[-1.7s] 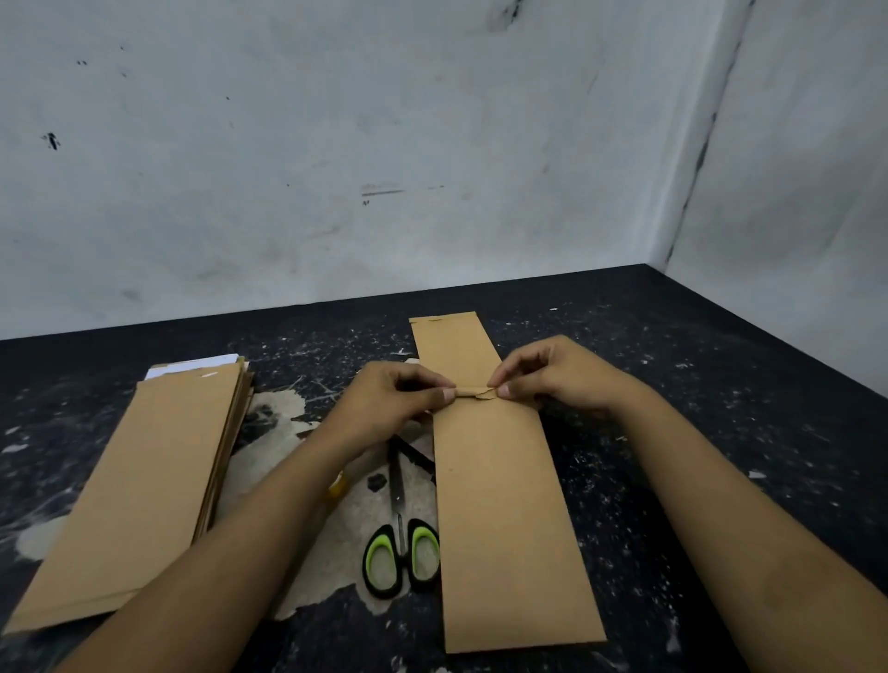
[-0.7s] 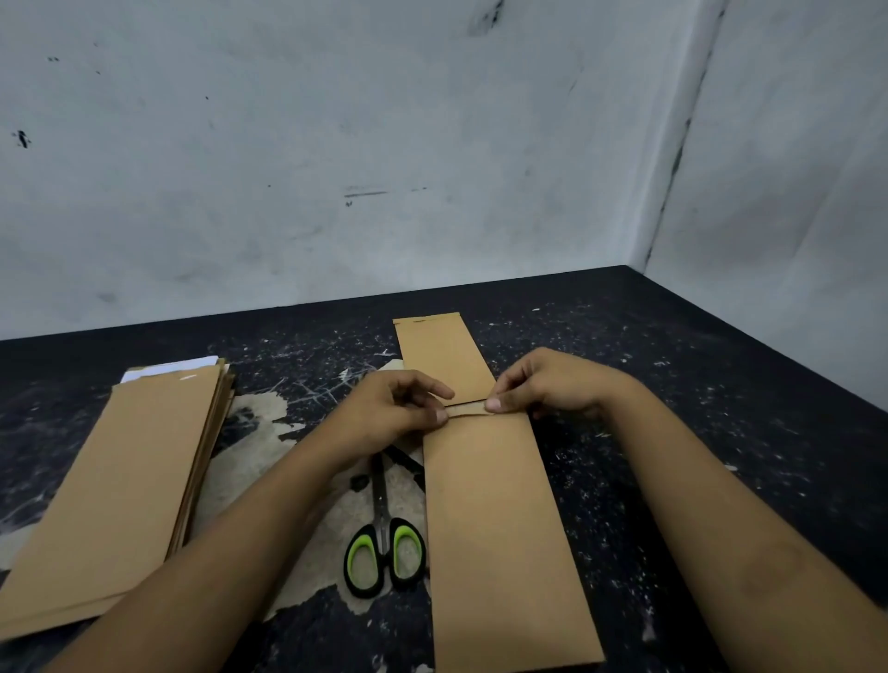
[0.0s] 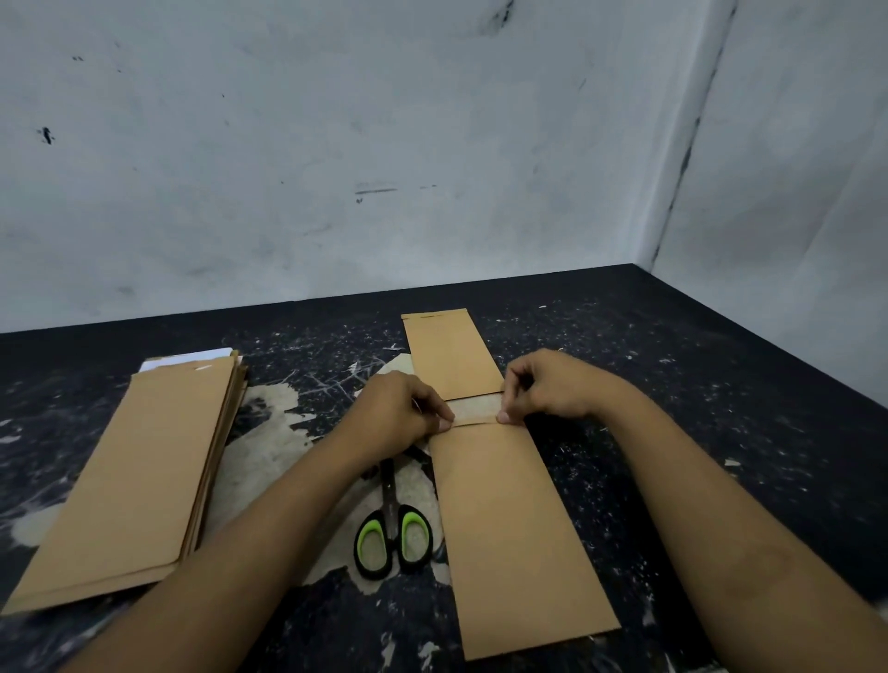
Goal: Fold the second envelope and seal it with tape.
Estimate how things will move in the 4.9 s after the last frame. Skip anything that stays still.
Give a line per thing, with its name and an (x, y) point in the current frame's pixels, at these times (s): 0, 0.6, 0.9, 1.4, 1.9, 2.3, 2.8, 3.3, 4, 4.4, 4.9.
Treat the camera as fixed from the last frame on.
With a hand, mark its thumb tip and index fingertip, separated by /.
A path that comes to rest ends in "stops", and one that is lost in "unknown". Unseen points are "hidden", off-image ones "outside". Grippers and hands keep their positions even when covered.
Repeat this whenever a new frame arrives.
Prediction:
brown paper envelope: (509, 522) (519, 526) (515, 534) (522, 532) (487, 572) stops
small yellow tape roll: (324, 470) (324, 470) (321, 467) (317, 462) (363, 439) (367, 427) hidden hidden hidden (292, 460) (258, 442)
black and green scissors: (391, 511) (391, 511) (391, 511) (391, 511) (391, 511) (391, 511) (391, 511) (391, 511) (391, 511) (390, 530) (374, 475)
left hand: (447, 421)/(452, 415) (464, 423)/(476, 410) (418, 421)/(445, 420) (314, 482)/(318, 464) (343, 454)/(354, 438) (361, 437)/(360, 441) (360, 433)/(335, 457) (356, 437)/(326, 460) (350, 452)/(382, 436) (315, 432)/(344, 410) (292, 411)/(318, 385)
right hand: (500, 421)/(508, 409) (503, 409)/(474, 421) (513, 399)/(484, 418) (482, 389)/(457, 402) (384, 410)/(369, 414) (392, 416)/(396, 417) (444, 404)/(442, 405) (460, 392)/(457, 394) (450, 380)/(457, 366) (359, 530)/(393, 509) (398, 488)/(415, 485)

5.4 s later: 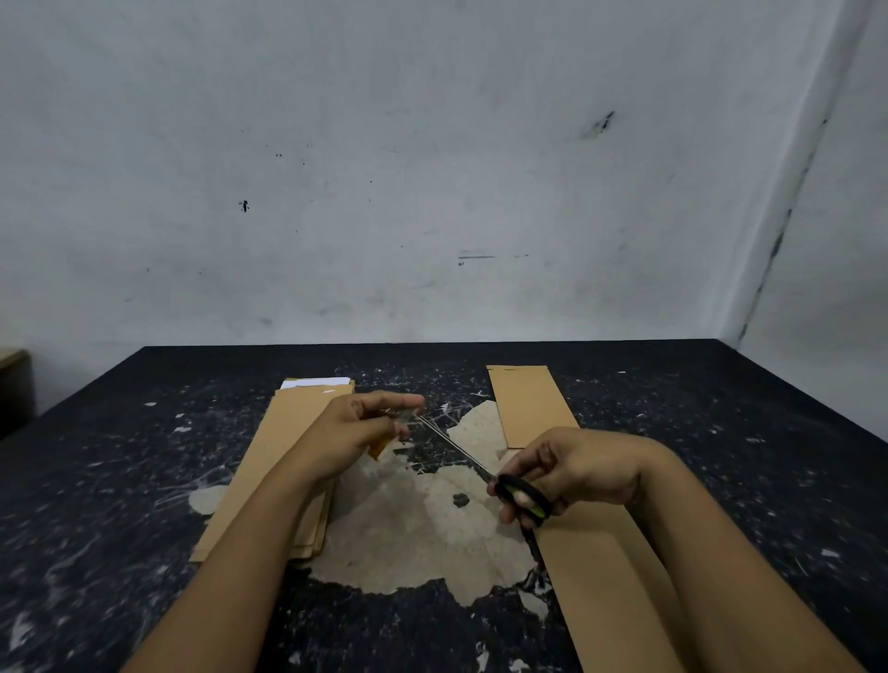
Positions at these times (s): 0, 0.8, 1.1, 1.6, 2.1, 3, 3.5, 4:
small yellow tape roll: (379, 445) (396, 455) (390, 461) (398, 462) (422, 458) (428, 483) (430, 502) (430, 502)
black and green scissors: (493, 479) (495, 473) (497, 482) (471, 505) (479, 515) stops
strip of clear tape: hidden hidden hidden (429, 424) (438, 419) (443, 432) (452, 422) (452, 422)
left hand: (400, 429)/(420, 404) (418, 435)/(438, 411) (411, 439)/(436, 410) (415, 439)/(436, 409) (439, 440)/(446, 402) (445, 464)/(443, 407) (440, 429)/(445, 414) (449, 427)/(445, 409)
right hand: (520, 501)/(494, 496) (515, 494)/(497, 485) (515, 498)/(498, 492) (489, 511)/(502, 496) (437, 487)/(445, 458) (427, 491)/(455, 443) (484, 400)/(451, 425) (465, 444)/(446, 445)

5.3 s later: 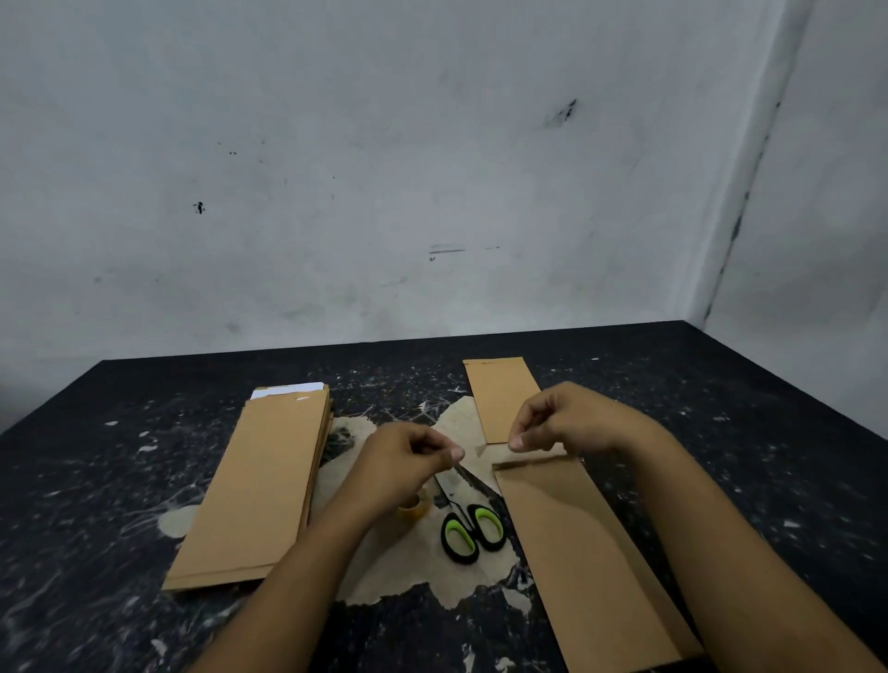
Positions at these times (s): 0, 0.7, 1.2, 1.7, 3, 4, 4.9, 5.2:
brown paper envelope: (583, 555) (583, 555) (573, 560) (572, 562) (579, 545) (567, 534) (536, 458) (521, 396)
strip of clear tape: (486, 450) (532, 451) (536, 462) (538, 462) (530, 439) (533, 434) (491, 383) hidden
left hand: (462, 450)/(460, 448) (499, 451)/(503, 455) (502, 461)/(505, 466) (508, 460)/(507, 462) (494, 418)/(506, 428) (494, 433)/(483, 412) (439, 381)/(433, 390) (429, 387)/(423, 393)
right hand: (511, 446)/(512, 443) (570, 445)/(564, 449) (578, 459)/(569, 459) (581, 458)/(571, 460) (553, 439)/(557, 444) (576, 438)/(560, 417) (554, 418)/(546, 423) (542, 372)/(540, 372)

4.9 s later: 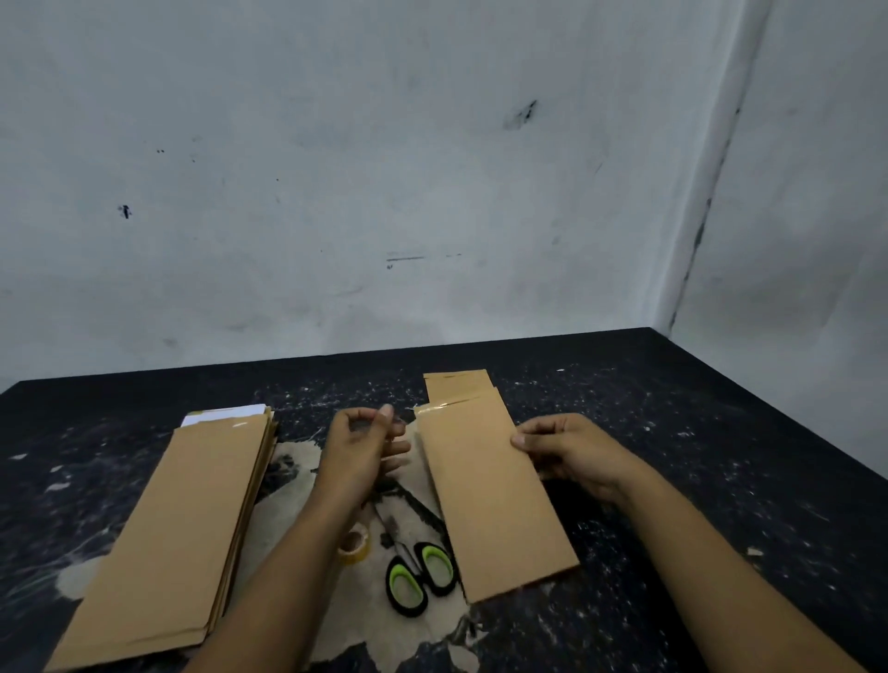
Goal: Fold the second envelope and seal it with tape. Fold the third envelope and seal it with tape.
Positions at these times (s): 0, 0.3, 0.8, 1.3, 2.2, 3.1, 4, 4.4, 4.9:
brown paper envelope: (491, 488) (481, 416) (475, 414) (469, 415) (457, 421) stops
brown paper envelope: (173, 525) (173, 525) (173, 525) (173, 525) (178, 528) (177, 528) (336, 578) stops
left hand: (388, 405)/(383, 414) (378, 411)/(373, 416) (381, 411)/(384, 430) (381, 401)/(377, 425) (162, 460)/(150, 452) (145, 447)/(138, 423) (277, 460)/(267, 429) (273, 461)/(269, 441) (274, 510)/(257, 480)
right hand: (512, 442)/(504, 446) (503, 388)/(502, 388) (493, 386)/(498, 391) (491, 382)/(493, 395) (330, 502)/(331, 501) (308, 481)/(311, 484) (325, 500)/(313, 492) (333, 500)/(322, 498) (326, 512)/(326, 510)

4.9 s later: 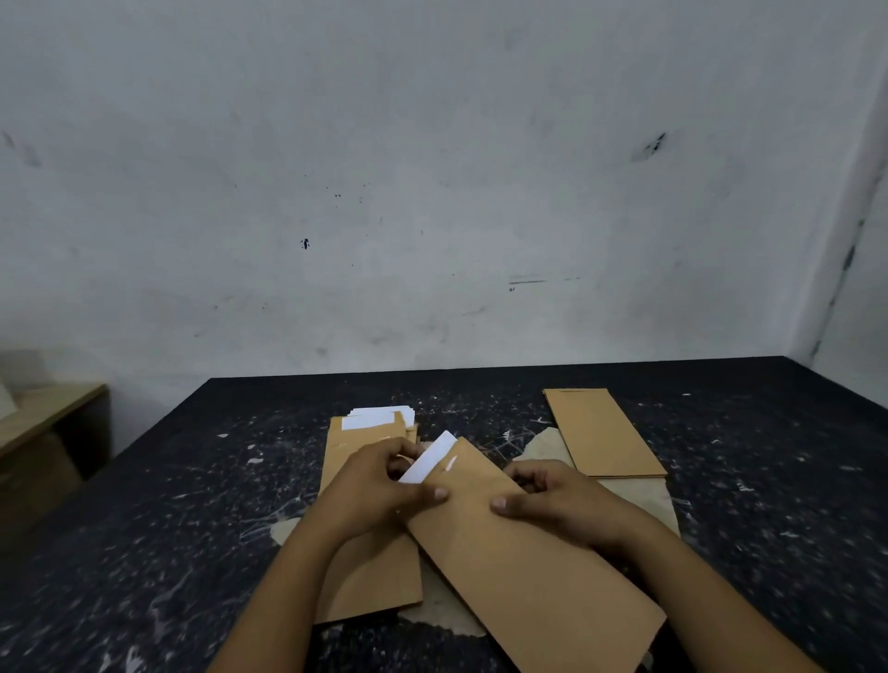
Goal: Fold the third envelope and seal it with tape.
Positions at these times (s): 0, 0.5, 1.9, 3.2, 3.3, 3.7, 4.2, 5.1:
brown paper envelope: (516, 555) (505, 530) (499, 529) (415, 582) (413, 584) (422, 589) (500, 611) (508, 621)
small yellow tape roll: (504, 534) (504, 534) (504, 534) (504, 534) (505, 534) (510, 539) (519, 478) (498, 486)
left hand: (448, 491)/(430, 465) (432, 452)/(421, 462) (423, 456)/(415, 431) (399, 458)/(407, 443) (396, 460)/(406, 446) (403, 465)/(414, 452) (454, 495)/(455, 481) (487, 490)/(489, 479)
right hand: (493, 498)/(489, 498) (514, 514)/(508, 486) (499, 506)/(498, 486) (513, 506)/(504, 500) (517, 531)/(504, 523) (518, 561)/(508, 539) (533, 489)/(529, 478) (513, 473)/(510, 474)

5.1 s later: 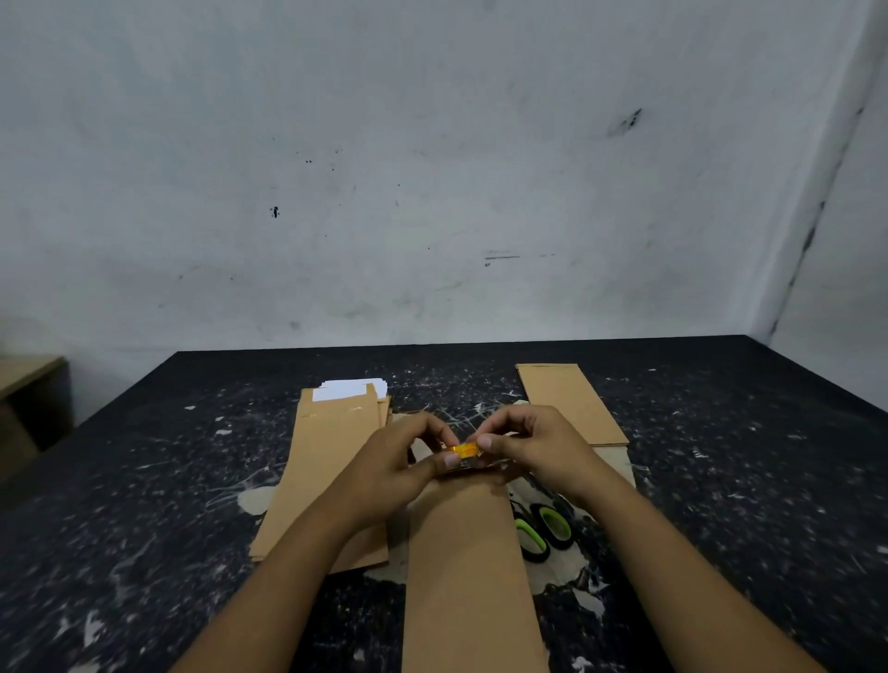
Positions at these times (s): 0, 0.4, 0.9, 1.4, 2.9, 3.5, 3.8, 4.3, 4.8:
small yellow tape roll: (466, 452) (421, 451) (424, 451) (421, 459) (417, 489) (415, 471) (414, 467) (432, 479) (441, 489)
black and green scissors: (529, 513) (529, 513) (529, 513) (529, 513) (529, 513) (548, 498) (569, 455) (551, 476) (537, 475)
left hand: (454, 455)/(457, 444) (463, 448)/(460, 445) (457, 455)/(454, 446) (456, 464)/(470, 439) (440, 466)/(456, 435) (424, 445)/(432, 412) (425, 441)/(431, 407) (441, 455)/(450, 418) (452, 465)/(461, 428)
right hand: (481, 440)/(478, 440) (500, 434)/(501, 441) (515, 428)/(514, 435) (524, 426)/(521, 434) (544, 518)/(543, 505) (564, 531)/(560, 508) (612, 473)/(584, 460) (577, 504)/(545, 479) (557, 496)/(532, 475)

